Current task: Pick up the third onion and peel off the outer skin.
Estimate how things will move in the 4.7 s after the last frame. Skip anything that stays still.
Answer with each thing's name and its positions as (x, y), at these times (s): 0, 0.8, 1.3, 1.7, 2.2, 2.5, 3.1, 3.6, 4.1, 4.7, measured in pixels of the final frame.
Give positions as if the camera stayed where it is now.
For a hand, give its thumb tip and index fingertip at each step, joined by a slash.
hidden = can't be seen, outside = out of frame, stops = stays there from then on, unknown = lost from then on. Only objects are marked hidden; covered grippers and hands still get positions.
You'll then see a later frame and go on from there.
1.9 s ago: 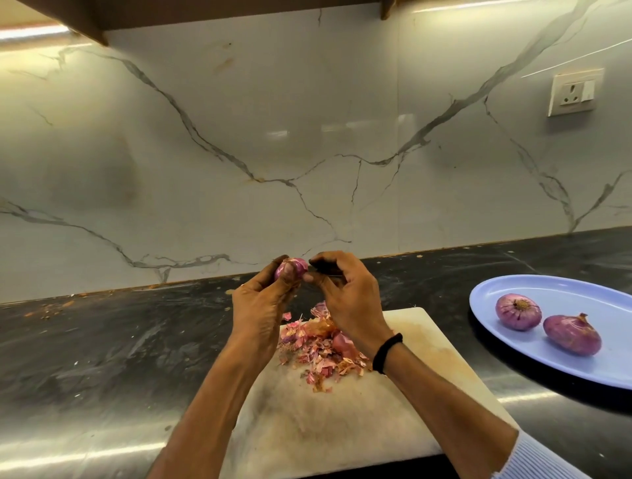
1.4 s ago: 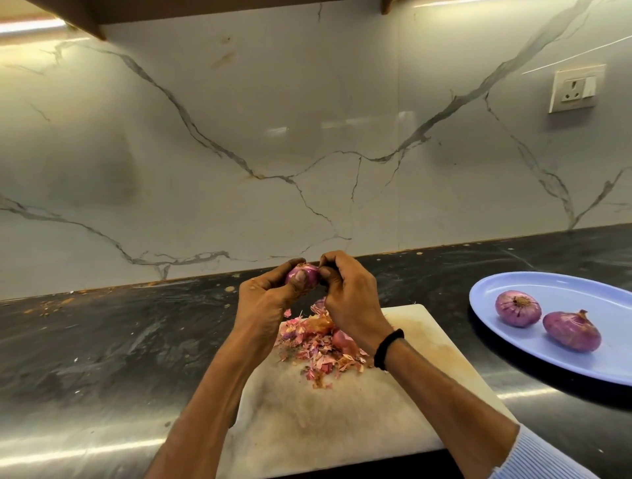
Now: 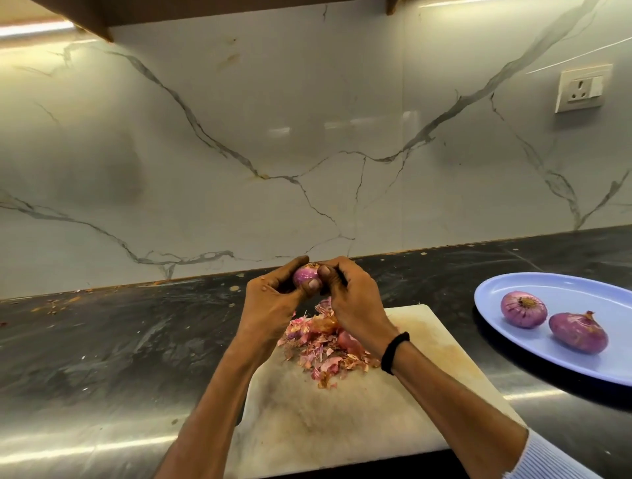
small red onion: (308, 277) (295, 282) (299, 286) (294, 287) (299, 274) (300, 275) (275, 272) (294, 276) (291, 273) (288, 272)
left hand: (313, 288)/(306, 258) (279, 264)/(299, 261) (281, 265)/(303, 268) (277, 269)/(297, 275) (285, 261)/(306, 272) (288, 262)/(304, 274) (261, 255)/(273, 270) (281, 258)/(293, 273) (275, 256)/(289, 272) (266, 257)/(284, 269)
right hand: (322, 270)/(318, 272) (298, 300)/(300, 265) (307, 300)/(298, 269) (310, 303)/(305, 290) (320, 281)/(313, 265) (319, 276)/(315, 270) (306, 302)/(308, 293) (315, 282)/(308, 263) (322, 280)/(315, 271) (331, 274)/(328, 258)

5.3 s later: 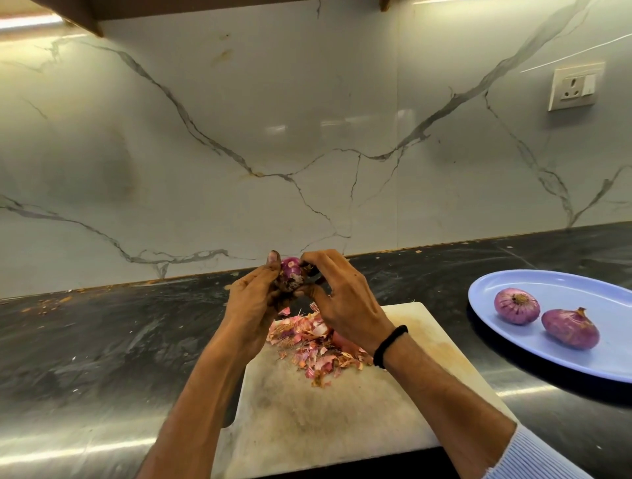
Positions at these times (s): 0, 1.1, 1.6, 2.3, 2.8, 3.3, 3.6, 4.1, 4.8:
small red onion: (290, 272) (288, 270) (289, 274) (286, 269) (287, 270) (299, 274) (307, 275) (283, 262) (297, 265)
left hand: (275, 255)/(292, 268) (272, 256)/(291, 269) (276, 256)/(291, 270) (266, 266)/(286, 270) (267, 269)/(288, 268) (294, 270)/(299, 263) (297, 271)/(308, 265) (268, 255)/(283, 258) (282, 260)/(297, 264)
right hand: (306, 283)/(304, 260) (311, 278)/(308, 272) (317, 272)/(309, 260) (324, 272)/(316, 266) (305, 270)/(308, 249) (313, 269)/(308, 262) (322, 262)/(314, 263) (316, 266)/(320, 262) (302, 282)/(307, 254)

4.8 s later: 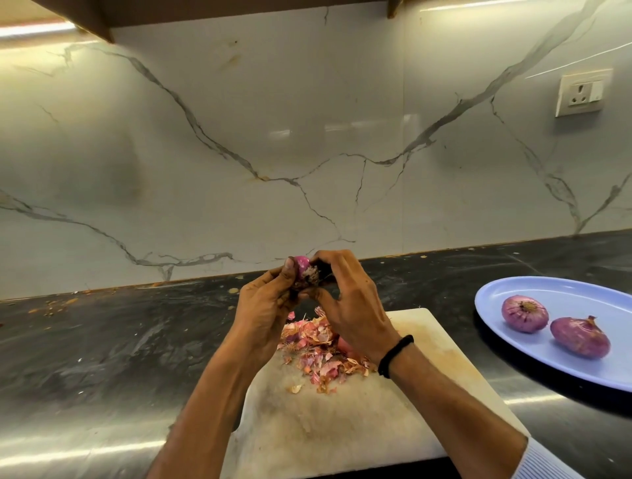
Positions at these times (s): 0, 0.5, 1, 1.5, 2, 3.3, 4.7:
small red onion: (303, 270) (302, 272) (304, 274) (296, 271) (307, 282) (311, 278) (316, 279)
left hand: (289, 265)/(304, 268) (291, 266)/(304, 273) (293, 266)/(301, 273) (284, 261)/(296, 273) (296, 269)/(295, 272) (310, 281)/(302, 261) (312, 286)/(308, 265)
right hand: (308, 287)/(314, 259) (319, 285)/(316, 277) (308, 292)/(310, 264) (306, 287)/(311, 277) (313, 277)/(302, 274) (322, 267)/(321, 266) (324, 265)/(315, 271)

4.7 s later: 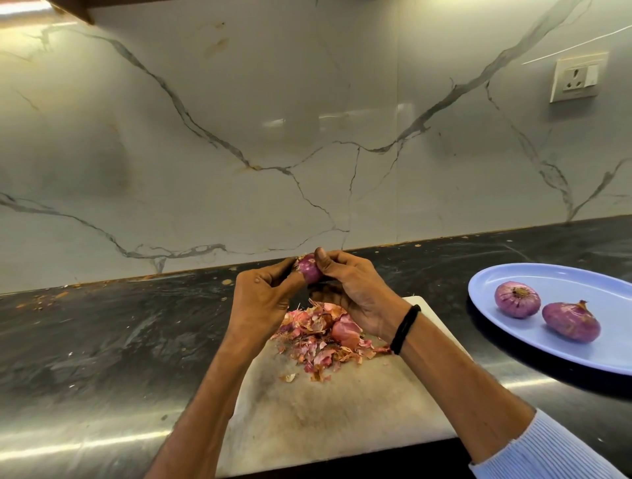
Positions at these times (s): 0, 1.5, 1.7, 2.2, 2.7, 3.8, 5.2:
small red onion: (309, 268) (317, 263) (318, 263) (323, 264) (317, 262) (317, 274) (321, 272)
left hand: (305, 275)/(300, 254) (283, 268)/(289, 259) (289, 269)/(295, 260) (280, 271)/(289, 264) (312, 274)/(303, 248) (302, 274)/(299, 259) (310, 275)/(305, 264)
right hand: (317, 253)/(308, 260) (327, 254)/(318, 258) (329, 257)/(319, 258) (335, 261)/(321, 262) (332, 244)/(310, 262) (320, 254)/(309, 284) (322, 251)/(319, 274)

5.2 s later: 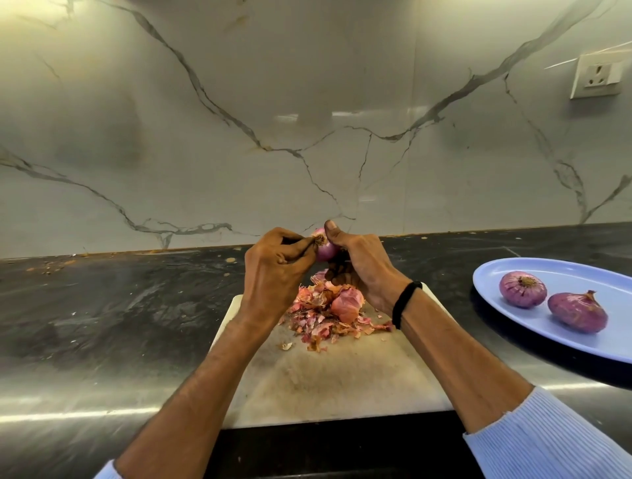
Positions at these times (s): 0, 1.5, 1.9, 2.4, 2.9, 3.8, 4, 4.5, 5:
small red onion: (325, 245) (325, 239) (325, 245) (324, 247) (316, 246) (318, 237) (315, 237) (313, 241) (310, 240)
left hand: (314, 245)/(309, 236) (311, 241)/(307, 224) (310, 244)/(310, 226) (311, 247)/(308, 235) (304, 236)/(309, 240) (307, 237)/(296, 222) (308, 236)/(299, 224) (300, 236)/(295, 233) (310, 240)/(298, 231)
right hand: (327, 223)/(322, 249) (327, 220)/(315, 248) (326, 217)/(332, 241) (324, 226)/(332, 245) (324, 232)/(316, 244) (329, 226)/(314, 229) (324, 229)/(312, 229) (318, 230)/(307, 231) (316, 234)/(304, 232)

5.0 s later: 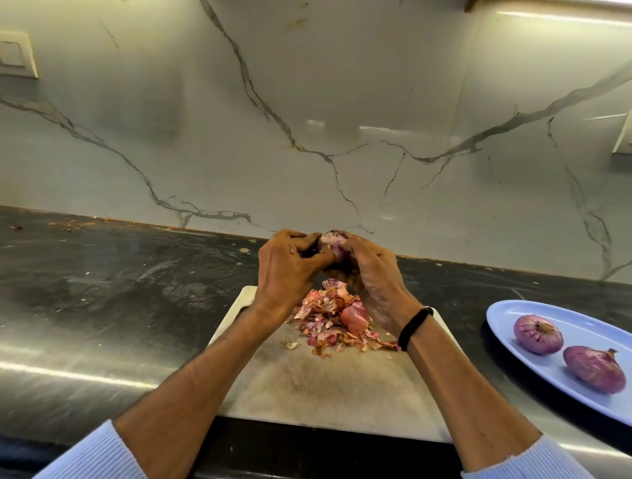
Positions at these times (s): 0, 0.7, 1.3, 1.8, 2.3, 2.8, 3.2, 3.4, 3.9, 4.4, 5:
small red onion: (334, 246) (340, 244) (342, 241) (337, 241) (345, 240) (346, 240) (343, 241) (340, 245) (347, 240) (342, 241) (340, 239)
left hand: (335, 245)/(322, 235) (321, 241)/(315, 225) (337, 244)/(333, 237) (320, 236)/(325, 242) (332, 241)/(329, 225) (330, 243)/(325, 227) (332, 254)/(320, 243) (328, 250)/(318, 247) (315, 235)/(316, 228) (336, 247)/(332, 223) (333, 240)/(325, 221)
right hand: (341, 241)/(330, 237) (346, 240)/(336, 236) (347, 240)/(340, 235) (337, 245)/(341, 226) (330, 258)/(348, 223) (327, 258)/(347, 222) (326, 259)/(340, 230) (325, 262)/(339, 232) (336, 263)/(354, 217) (333, 266)/(342, 224) (337, 262)/(343, 224)

